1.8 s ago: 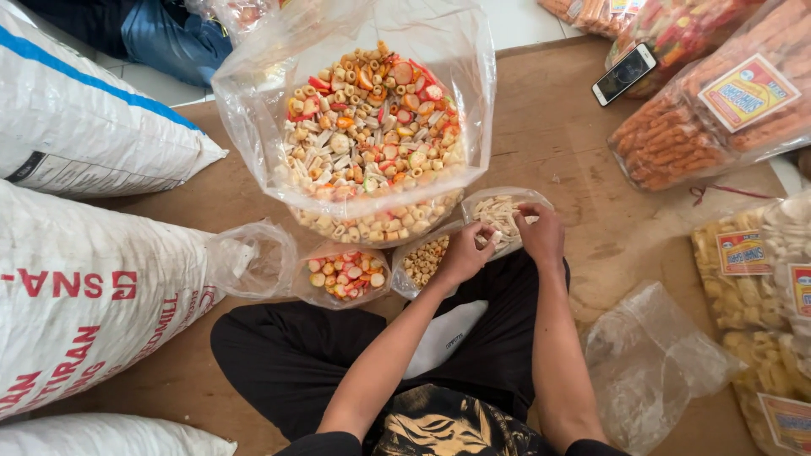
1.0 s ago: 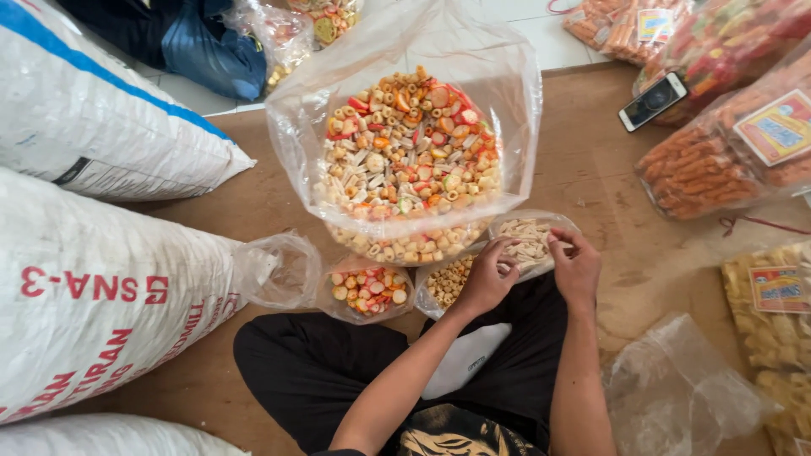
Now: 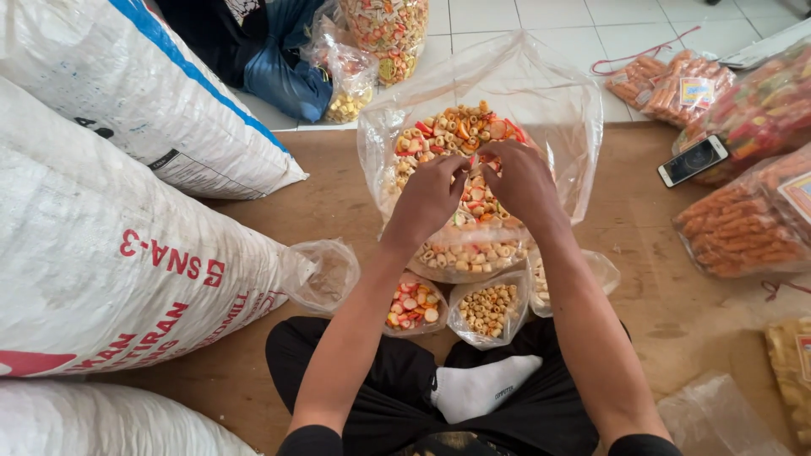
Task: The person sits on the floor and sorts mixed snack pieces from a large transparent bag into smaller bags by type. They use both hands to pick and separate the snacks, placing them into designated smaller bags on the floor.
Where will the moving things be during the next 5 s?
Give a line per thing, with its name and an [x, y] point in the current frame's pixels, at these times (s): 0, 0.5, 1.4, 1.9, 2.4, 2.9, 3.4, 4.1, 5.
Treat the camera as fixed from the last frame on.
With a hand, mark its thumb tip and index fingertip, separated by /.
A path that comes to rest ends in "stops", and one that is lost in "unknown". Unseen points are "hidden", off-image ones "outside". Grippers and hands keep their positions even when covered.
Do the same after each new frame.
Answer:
white stick snack: hidden hidden hidden hidden [527, 190] [590, 288] [576, 291] hidden hidden
white stick snack: hidden hidden hidden hidden [504, 175] [533, 317] [548, 297] hidden hidden
left hand: [465, 173]/[472, 167] [456, 169]/[461, 168] [464, 170]/[468, 168] [468, 161]/[474, 156] [505, 180]/[502, 172] [525, 318]/[524, 315] [554, 302]/[552, 301] [557, 311]/[561, 287] [427, 184]/[430, 176]
right hand: [483, 169]/[480, 154] [485, 176]/[486, 168] [485, 170]/[492, 166] [492, 161]/[497, 157] [530, 197]/[541, 193] [587, 288]/[594, 285] [569, 290]/[576, 285] [581, 280]/[590, 271] [448, 179]/[447, 173]

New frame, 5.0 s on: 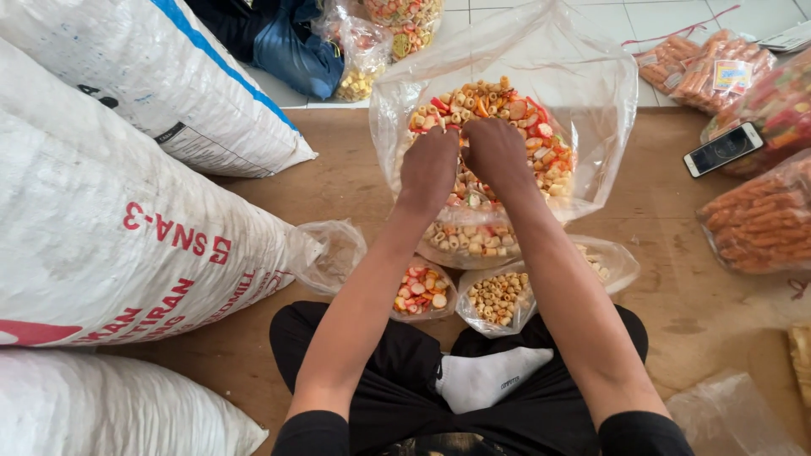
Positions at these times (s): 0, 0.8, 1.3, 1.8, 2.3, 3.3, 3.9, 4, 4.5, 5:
white stick snack: hidden hidden [507, 130] [640, 217] hidden hidden hidden hidden hidden hidden
white stick snack: hidden hidden hidden [506, 142] [588, 311] hidden hidden hidden hidden hidden
left hand: [447, 157]/[450, 149] [446, 139]/[442, 146] [442, 145]/[443, 149] [506, 156]/[497, 148] [589, 321]/[589, 317] [552, 309]/[564, 301] [547, 320]/[550, 316] [554, 321]/[555, 320] [556, 297]/[550, 298] [569, 299]/[566, 299]
right hand: [468, 153]/[468, 148] [478, 145]/[480, 138] [515, 143]/[514, 128] [648, 233]/[651, 215] [580, 284]/[581, 278] [564, 303]/[563, 305] [573, 295]/[568, 289] [568, 295]/[562, 290] [572, 290]/[565, 275] [577, 298]/[576, 281]

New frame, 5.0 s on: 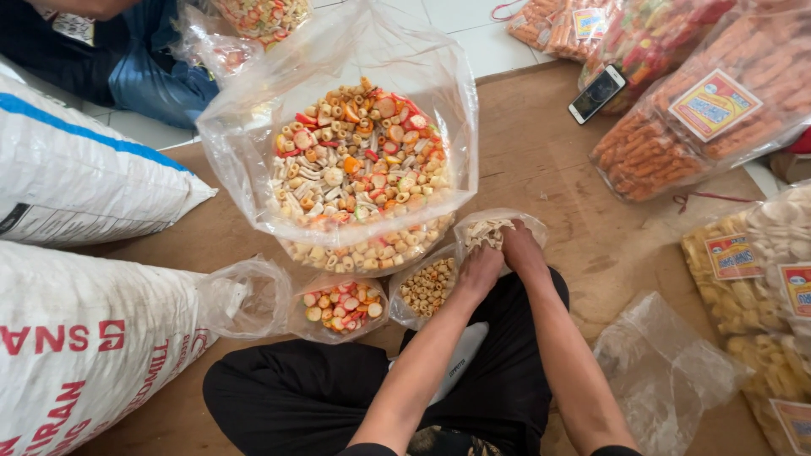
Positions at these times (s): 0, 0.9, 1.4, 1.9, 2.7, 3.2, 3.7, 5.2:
white stick snack: hidden hidden hidden hidden [474, 175] [476, 181] [512, 212] hidden
left hand: [498, 250]/[496, 251] [433, 167]/[444, 169] [401, 129]/[405, 137] [404, 128]/[404, 131] [450, 172]/[455, 157] [448, 178]/[458, 168] [448, 228]/[457, 216] [434, 296]/[440, 287]
right hand: [506, 246]/[502, 231] [437, 146]/[427, 139] [439, 145]/[439, 146] [434, 143]/[437, 141] [481, 186]/[484, 177] [485, 192]/[488, 182] [519, 222]/[524, 213] [453, 290]/[448, 289]

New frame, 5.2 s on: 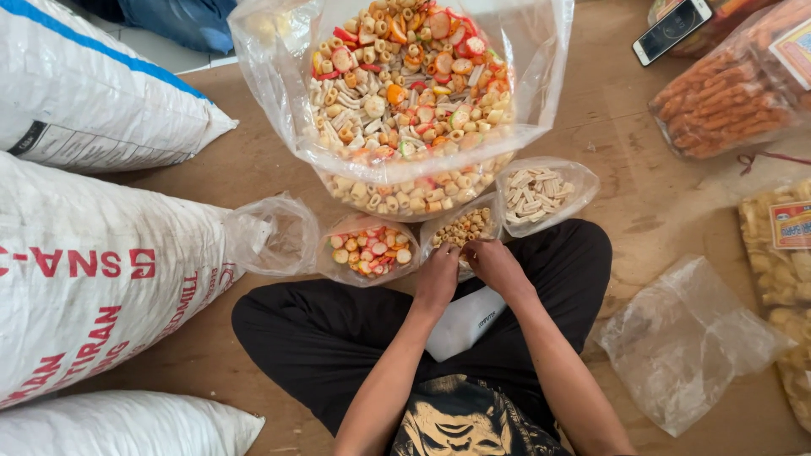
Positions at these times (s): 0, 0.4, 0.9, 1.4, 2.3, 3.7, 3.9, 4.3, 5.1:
left hand: [451, 263]/[458, 254] [445, 269]/[451, 264] [452, 266]/[454, 264] [453, 265]/[457, 262] [519, 229]/[526, 224] [512, 191]/[517, 169] [441, 139]/[440, 121] [354, 89]/[361, 81] [362, 98]/[368, 97]
right hand: [471, 258]/[466, 257] [470, 262]/[466, 257] [466, 272]/[468, 264] [468, 274]/[471, 257] [543, 221]/[545, 211] [524, 164]/[530, 149] [463, 140]/[462, 124] [392, 82]/[391, 66] [391, 97]/[398, 94]

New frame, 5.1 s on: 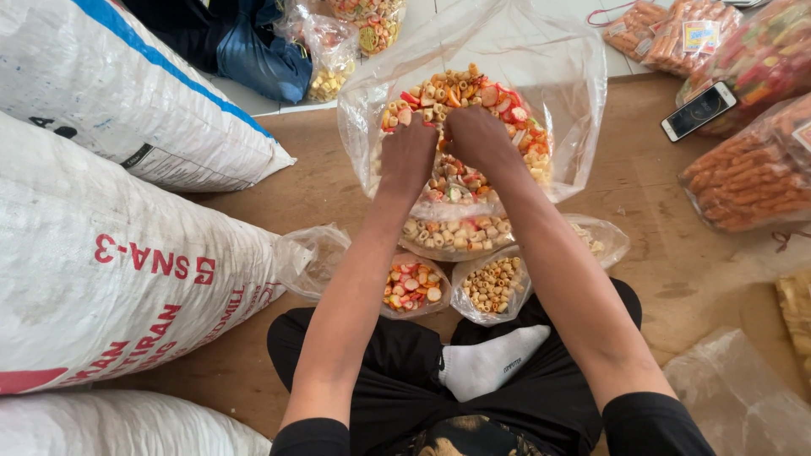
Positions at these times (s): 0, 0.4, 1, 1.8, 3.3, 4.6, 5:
orange snack piece: hidden [455, 145] [406, 298] hidden hidden hidden hidden
yellow-green snack piece: hidden [433, 161] [380, 303] hidden hidden hidden hidden
left hand: [421, 150]/[426, 149] [429, 167]/[427, 163] [390, 307]/[388, 298] [386, 278]/[384, 273] [410, 114]/[415, 116] [395, 272]/[394, 264] [391, 281]/[395, 277]
right hand: [446, 151]/[451, 149] [461, 162]/[464, 152] [411, 301]/[415, 301] [409, 290]/[410, 283] [487, 124]/[488, 122] [417, 287]/[408, 273] [422, 285]/[417, 275]

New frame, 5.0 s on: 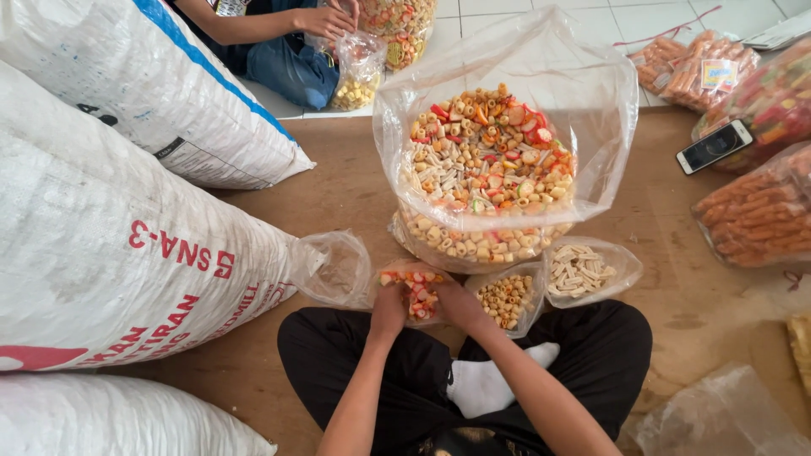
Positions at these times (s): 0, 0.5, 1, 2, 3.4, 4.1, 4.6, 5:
red-rimmed snack slice: hidden hidden hidden hidden hidden [529, 151] [468, 261] [446, 300]
left hand: [406, 296]/[410, 293] [400, 296]/[404, 296] [422, 301]/[420, 291] [497, 149]/[509, 137] [529, 126]/[535, 131] [502, 150]/[494, 153] [422, 295]/[422, 290] [409, 312]/[409, 307]
right hand: [436, 304]/[431, 293] [435, 296]/[428, 287] [437, 302]/[432, 290] [526, 144]/[529, 132] [561, 111]/[561, 100] [524, 158]/[529, 152] [463, 270]/[468, 260] [449, 309]/[450, 300]

